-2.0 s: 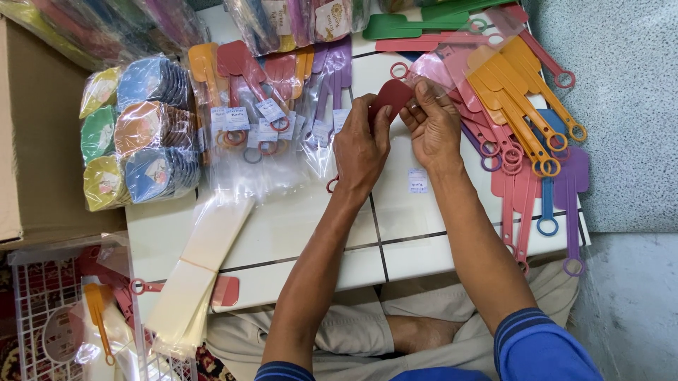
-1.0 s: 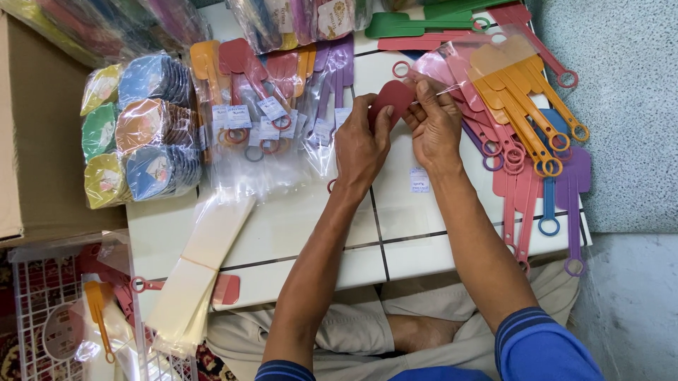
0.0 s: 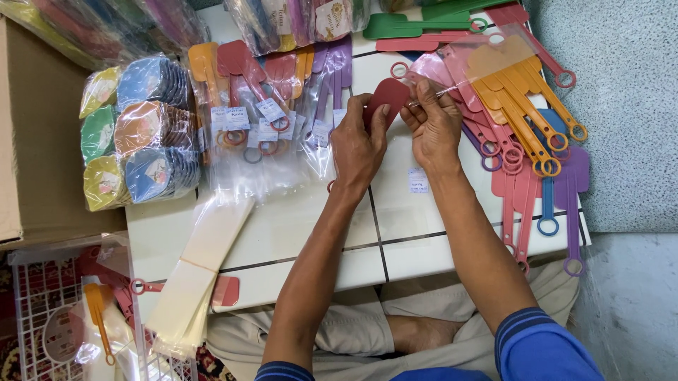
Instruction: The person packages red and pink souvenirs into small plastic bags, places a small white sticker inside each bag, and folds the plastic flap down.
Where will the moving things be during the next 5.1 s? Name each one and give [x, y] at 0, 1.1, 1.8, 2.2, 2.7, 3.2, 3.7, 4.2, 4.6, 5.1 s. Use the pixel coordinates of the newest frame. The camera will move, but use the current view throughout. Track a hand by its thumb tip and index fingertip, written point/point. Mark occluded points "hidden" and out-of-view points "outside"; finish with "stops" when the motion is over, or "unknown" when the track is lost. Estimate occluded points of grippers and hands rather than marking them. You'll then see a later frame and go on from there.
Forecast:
clear plastic bag: [472, 61] [455, 51] [463, 51] [463, 51] [467, 53] [451, 50] [457, 48] [455, 50] [463, 55] [465, 54]
right hand: [420, 79]/[419, 82] [412, 84]/[412, 75] [416, 82]/[418, 84] [417, 83]/[417, 86] [419, 82]/[419, 83] [410, 86]/[412, 75] [417, 82]/[419, 86] [415, 84]/[418, 88] [414, 86]/[410, 79] [433, 81]/[431, 72]

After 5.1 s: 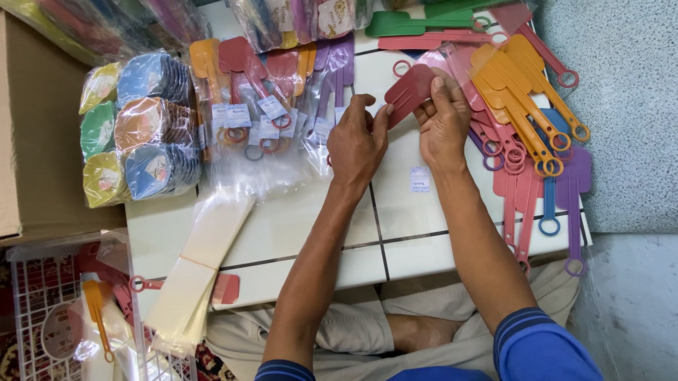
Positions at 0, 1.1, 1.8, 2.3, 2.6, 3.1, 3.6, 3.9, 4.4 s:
red plastic spatula: [386, 114] [404, 90] [422, 82] [438, 77] [447, 75] [463, 69] [452, 81] [468, 76] [468, 75]
clear plastic bag: [468, 53] [454, 63] [457, 67] [462, 70] [461, 70] [460, 70] [462, 79] stops
left hand: [388, 108]/[373, 104] [382, 105]/[373, 94] [353, 92]/[345, 83] [367, 96]/[363, 85] [375, 98]/[372, 95] [399, 104]/[383, 91] [376, 100]/[375, 94] [386, 102]/[388, 97] [387, 102]/[388, 92]
right hand: [436, 80]/[434, 71] [424, 77]/[420, 70] [431, 77]/[434, 65] [428, 78]/[430, 69] [425, 79]/[425, 74] [421, 74]/[421, 83] [429, 81]/[424, 67] [420, 85]/[415, 73] [406, 91]/[409, 72]

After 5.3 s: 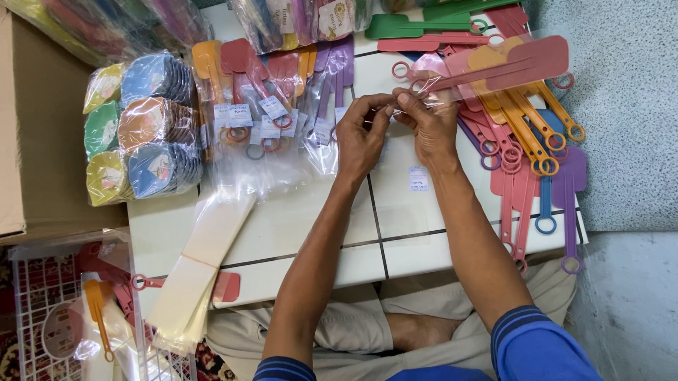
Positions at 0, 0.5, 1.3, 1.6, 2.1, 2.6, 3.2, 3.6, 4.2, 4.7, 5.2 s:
red plastic spatula: [488, 73] [509, 79] [505, 77] [499, 76] [499, 77] [500, 71] [495, 73] stops
clear plastic bag: [471, 77] [485, 81] [483, 80] [478, 80] stops
small white printed sticker: hidden [385, 116] [399, 116] [397, 110] [392, 110] [372, 98] [376, 102] stops
left hand: [388, 107]/[393, 97] [395, 124]/[376, 112] [391, 121]/[388, 121] [389, 117]/[389, 106] [380, 112]/[385, 103] [371, 102]/[371, 100] [375, 104]/[376, 104] [377, 106]/[377, 103] [380, 105]/[376, 102] [384, 103]/[383, 103] [382, 103]/[382, 103]
right hand: [398, 91]/[410, 81] [415, 85]/[429, 79] [413, 86]/[428, 78] [410, 90]/[424, 83] [414, 86]/[425, 80] [407, 88]/[422, 80] [406, 87]/[418, 84] [408, 87]/[420, 83] [405, 89]/[417, 84] [411, 86]/[424, 83] [409, 88]/[423, 81]

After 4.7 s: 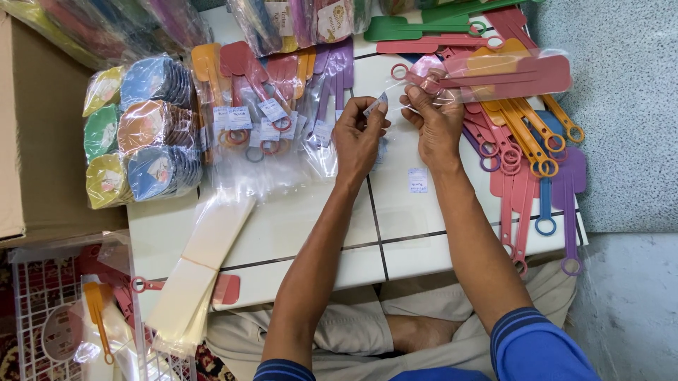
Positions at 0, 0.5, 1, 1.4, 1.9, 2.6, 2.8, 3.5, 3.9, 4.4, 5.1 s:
red plastic spatula: [496, 78] [492, 77] [485, 70] [493, 71] [482, 69] [478, 74] [471, 74] [474, 76] [478, 79] [473, 77] [473, 75]
clear plastic bag: [475, 83] [471, 81] [466, 78] [472, 78] [462, 78] [458, 81] [452, 80] stops
small white printed sticker: [376, 104] [375, 105] [376, 103] [380, 104] [399, 109] [396, 101] [391, 102] [396, 98] [403, 91] stops
left hand: [382, 104]/[381, 105] [380, 105]/[380, 105] [381, 102]/[380, 101] [379, 108]/[373, 94] [393, 113]/[388, 108] [392, 107]/[387, 99] stops
right hand: [408, 88]/[422, 84] [406, 90]/[421, 83] [403, 92]/[417, 78] [426, 80]/[416, 77] [413, 83]/[413, 77] [406, 89]/[412, 77] [416, 83]/[415, 78] [408, 88]/[417, 79] [418, 84]/[428, 74] [417, 86]/[425, 78] [431, 78]/[424, 79]

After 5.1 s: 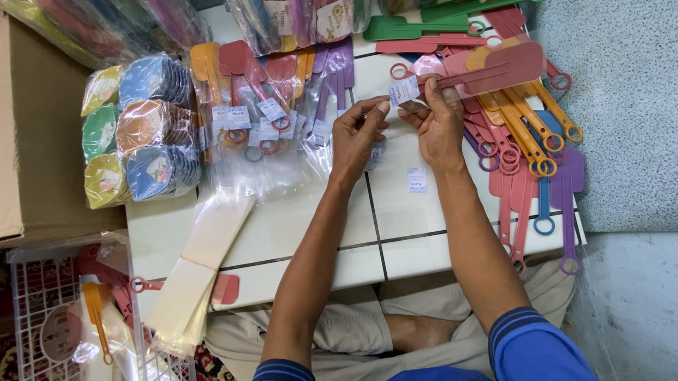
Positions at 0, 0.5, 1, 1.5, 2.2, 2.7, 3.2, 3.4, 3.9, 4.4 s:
left hand: [389, 103]/[388, 100] [390, 103]/[389, 98] [393, 106]/[388, 104] [401, 110]/[388, 95] [405, 112]/[392, 93] [403, 111]/[387, 85] [403, 113]/[387, 85] [403, 115]/[387, 87] [402, 116]/[389, 87] [398, 110]/[391, 91]

